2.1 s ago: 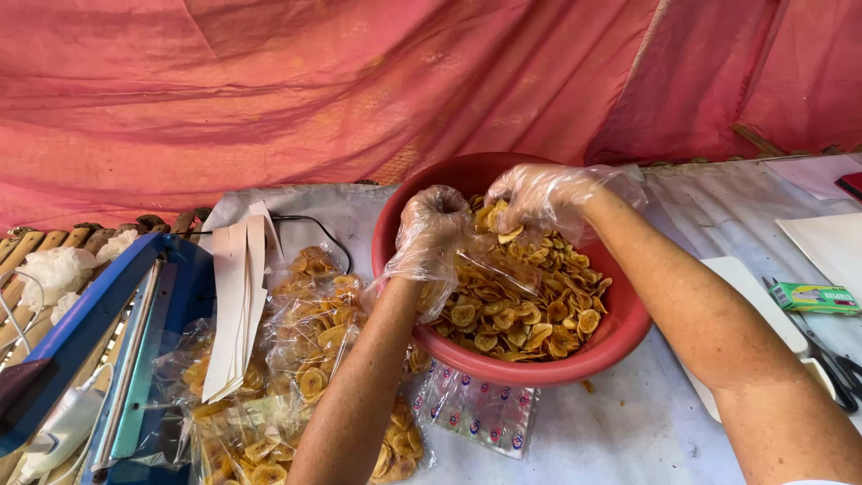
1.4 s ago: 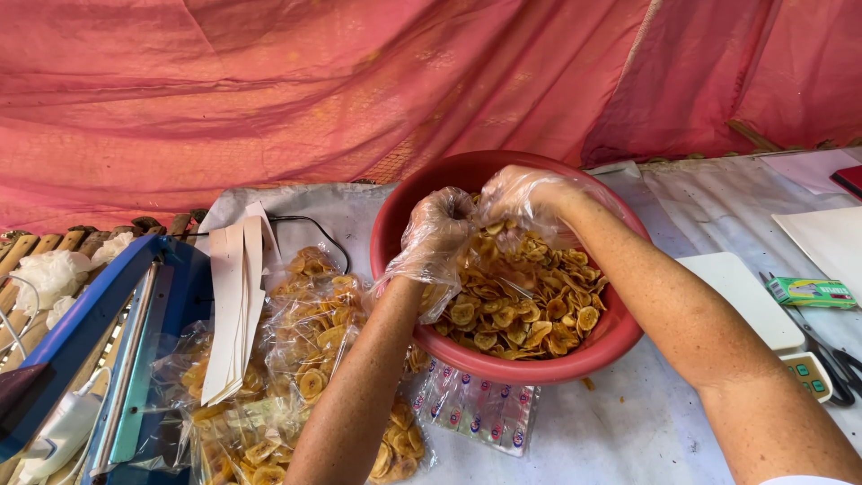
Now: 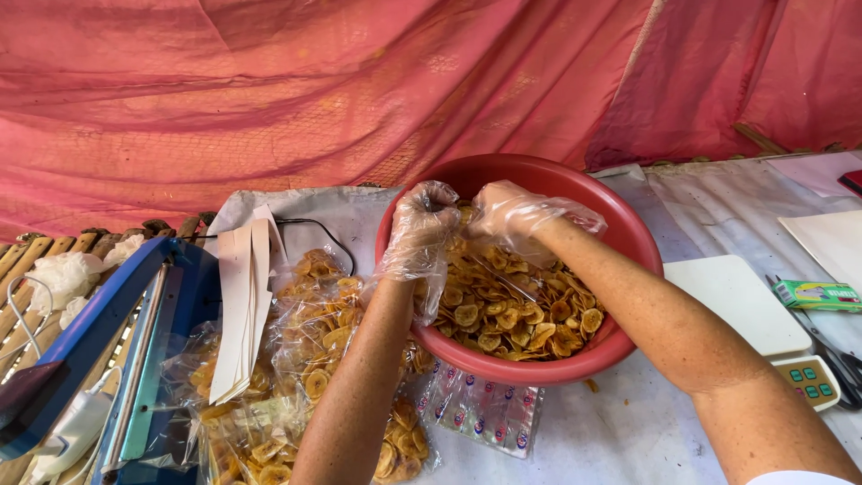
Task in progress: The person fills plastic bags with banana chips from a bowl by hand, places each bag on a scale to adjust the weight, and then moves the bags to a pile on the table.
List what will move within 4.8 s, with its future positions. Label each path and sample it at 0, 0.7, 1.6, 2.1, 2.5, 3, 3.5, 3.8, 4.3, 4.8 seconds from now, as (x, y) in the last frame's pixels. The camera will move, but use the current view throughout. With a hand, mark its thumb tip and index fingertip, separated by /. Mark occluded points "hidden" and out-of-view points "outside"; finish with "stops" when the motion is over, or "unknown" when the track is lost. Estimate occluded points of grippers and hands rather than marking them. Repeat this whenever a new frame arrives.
left hand: (455, 213)/(451, 199) (457, 229)/(457, 218) (459, 214)/(449, 206) (452, 213)/(445, 203) (455, 211)/(448, 202) (483, 257)/(473, 240) (476, 284)/(469, 241) (491, 272)/(475, 253) (472, 236)/(475, 230) (477, 234)/(474, 231)
right hand: (459, 237)/(485, 227) (506, 238)/(522, 230) (522, 229)/(511, 214) (478, 202)/(475, 200) (500, 205)/(493, 208) (504, 200)/(502, 205) (535, 245)/(538, 249) (489, 244)/(485, 244) (502, 250)/(517, 241) (519, 225)/(523, 237)

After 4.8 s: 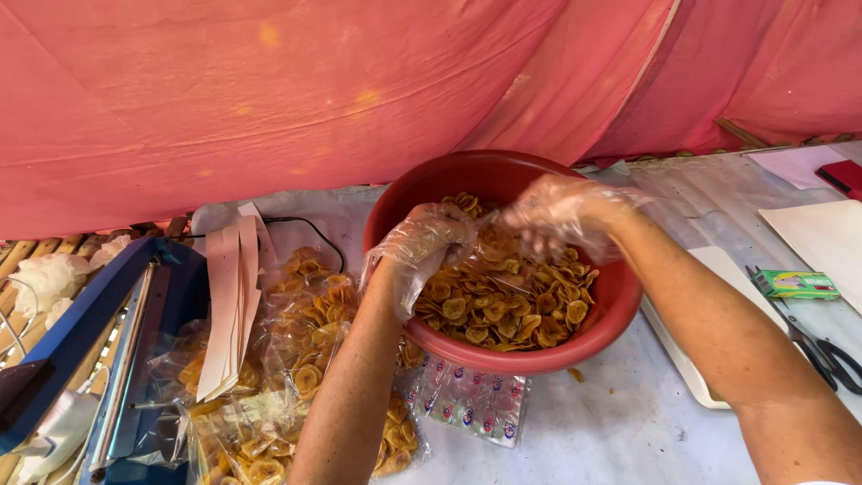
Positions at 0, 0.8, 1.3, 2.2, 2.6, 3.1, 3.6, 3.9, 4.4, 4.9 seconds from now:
clear plastic bag of banana chips: (496, 256) (496, 263) (497, 258) (487, 259) (484, 257) (494, 259) (505, 272) (498, 261) (494, 265) (484, 266)
handful of banana chips: hidden (567, 252) (536, 224) (473, 205) hidden hidden hidden hidden hidden hidden
left hand: (470, 232)/(467, 229) (477, 221)/(467, 214) (477, 227)/(469, 216) (473, 217)/(466, 209) (466, 216)/(464, 207) (468, 225)/(466, 204) (479, 295)/(490, 253) (505, 287)/(499, 253) (475, 245)/(470, 230) (466, 230)/(460, 223)
right hand: (512, 222)/(516, 234) (561, 254)/(551, 237) (526, 221)/(514, 213) (491, 210)/(488, 199) (496, 219)/(510, 221) (489, 216)/(505, 227) (540, 302)/(560, 287) (511, 233)/(525, 248) (495, 227)/(496, 232) (494, 236)/(470, 235)

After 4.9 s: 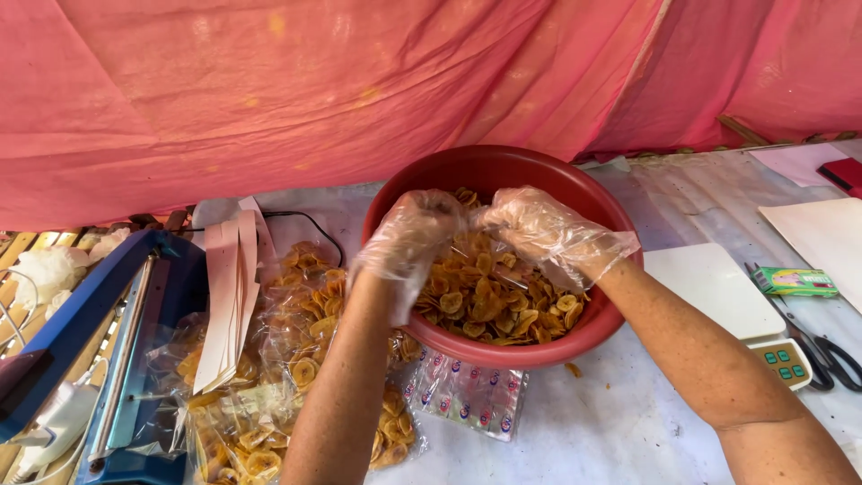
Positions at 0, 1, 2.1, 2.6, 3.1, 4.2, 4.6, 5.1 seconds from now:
clear plastic bag of banana chips: (488, 259) (495, 254) (495, 252) (467, 230) (470, 238) (470, 231) (480, 244) (478, 237)
left hand: (470, 222)/(464, 216) (465, 245)/(467, 236) (463, 269)/(464, 251) (439, 212)/(439, 206) (452, 201)/(439, 187) (441, 214)/(441, 211) (472, 227)/(474, 217) (446, 214)/(446, 212)
right hand: (498, 229)/(474, 228) (485, 220)/(483, 186) (490, 233)/(475, 202) (484, 200)/(482, 203) (485, 235)/(475, 216) (464, 199)/(456, 186) (469, 209)/(457, 198) (490, 209)/(481, 184)

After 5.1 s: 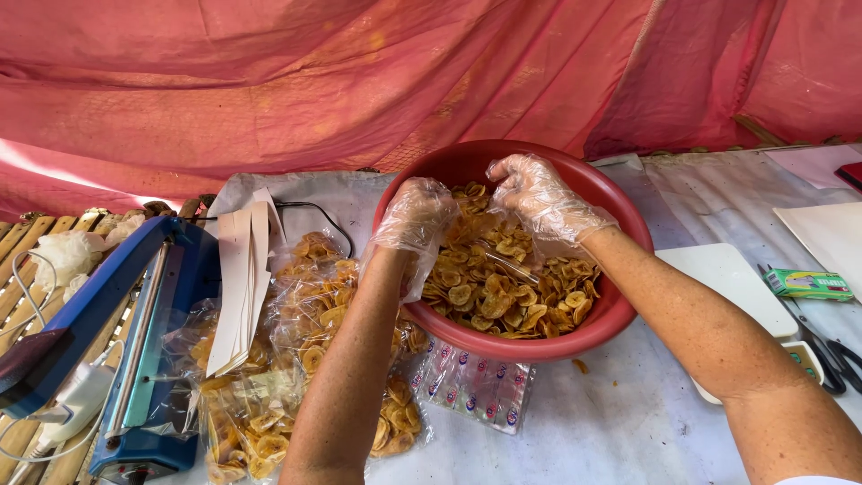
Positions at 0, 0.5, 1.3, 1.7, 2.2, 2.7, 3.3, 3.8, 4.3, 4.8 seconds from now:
clear plastic bag of banana chips: (485, 232) (491, 235) (487, 238) (494, 242) (509, 237) (502, 239) (501, 244) (507, 245) (503, 243) (510, 244)
small handful of banana chips: hidden hidden hidden hidden (511, 173) (510, 185) (509, 201) (505, 194) (501, 188) hidden
left hand: (453, 208)/(453, 206) (460, 219)/(460, 214) (486, 190)/(450, 192) (482, 207)/(454, 191) (477, 205)/(456, 194) (477, 207)/(465, 197) (483, 204)/(468, 192) (481, 211)/(471, 197) (483, 212)/(471, 197) (476, 211)/(466, 198)
right hand: (498, 204)/(489, 179) (516, 251)/(523, 231) (497, 254)/(487, 227) (498, 243)/(491, 231) (515, 187)/(502, 170) (514, 196)/(497, 185) (516, 195)/(508, 181) (503, 200)/(498, 180) (503, 208)/(485, 178) (494, 190)/(498, 175)

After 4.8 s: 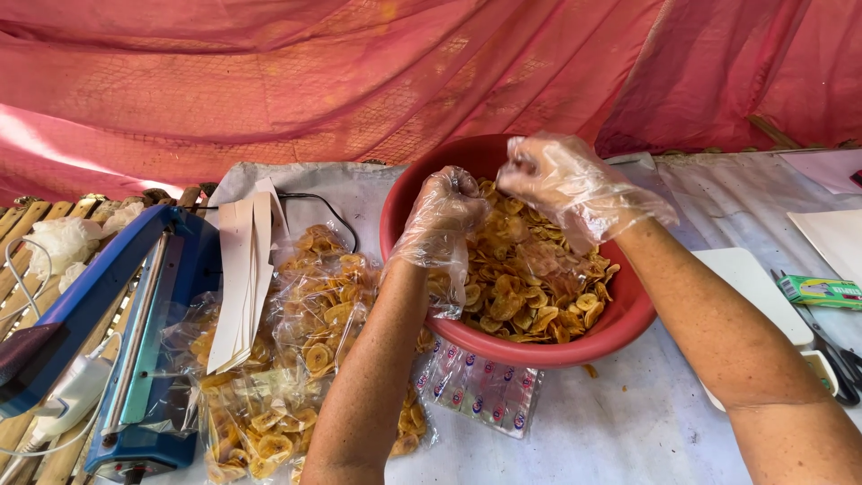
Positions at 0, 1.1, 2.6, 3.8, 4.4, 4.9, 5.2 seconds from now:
clear plastic bag of banana chips: (517, 242) (511, 246) (512, 235) (491, 232) (494, 235) (492, 233) (503, 233)
left hand: (483, 208)/(473, 194) (503, 214)/(456, 218) (476, 199)/(471, 208) (476, 202)/(469, 214) (469, 205)/(468, 212) (467, 210)/(469, 214) (482, 216)/(477, 220)
right hand: (503, 187)/(506, 173) (498, 194)/(504, 210) (575, 237)/(561, 229) (534, 196)/(517, 188) (493, 196)/(485, 178) (702, 248)/(702, 245) (718, 278)/(725, 257)

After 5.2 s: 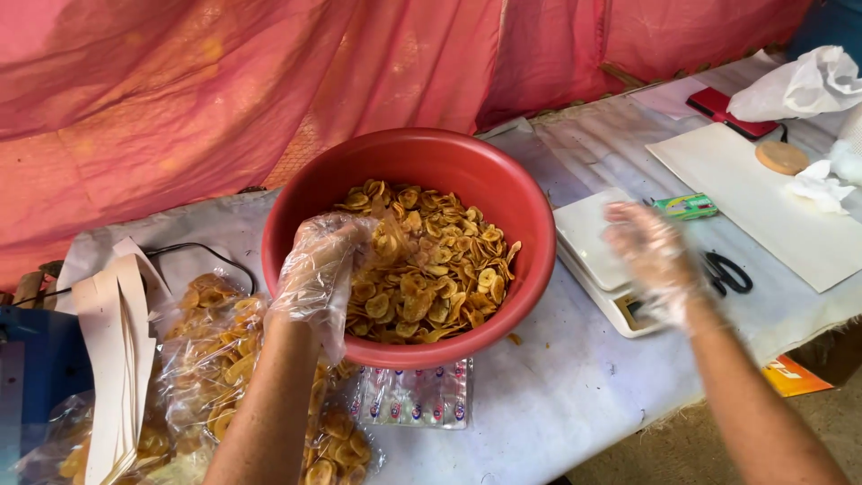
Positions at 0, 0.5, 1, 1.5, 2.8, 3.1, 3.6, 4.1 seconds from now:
clear plastic bag of banana chips: (393, 242) (391, 250) (388, 260) (395, 257) (580, 190) (626, 213) (627, 204) (538, 233)
left hand: (368, 230)/(363, 235) (375, 248)/(382, 252) (368, 259)/(369, 273) (371, 227)/(375, 240) (402, 228)/(386, 251) (403, 247)/(387, 263) (415, 243)/(408, 243) (539, 255)/(541, 225)
right hand: (606, 234)/(609, 213) (505, 271)/(502, 261) (569, 275)/(558, 255) (581, 231)/(587, 229) (617, 168)/(627, 163) (644, 195)/(664, 190) (641, 195)/(653, 195) (607, 221)/(594, 189)

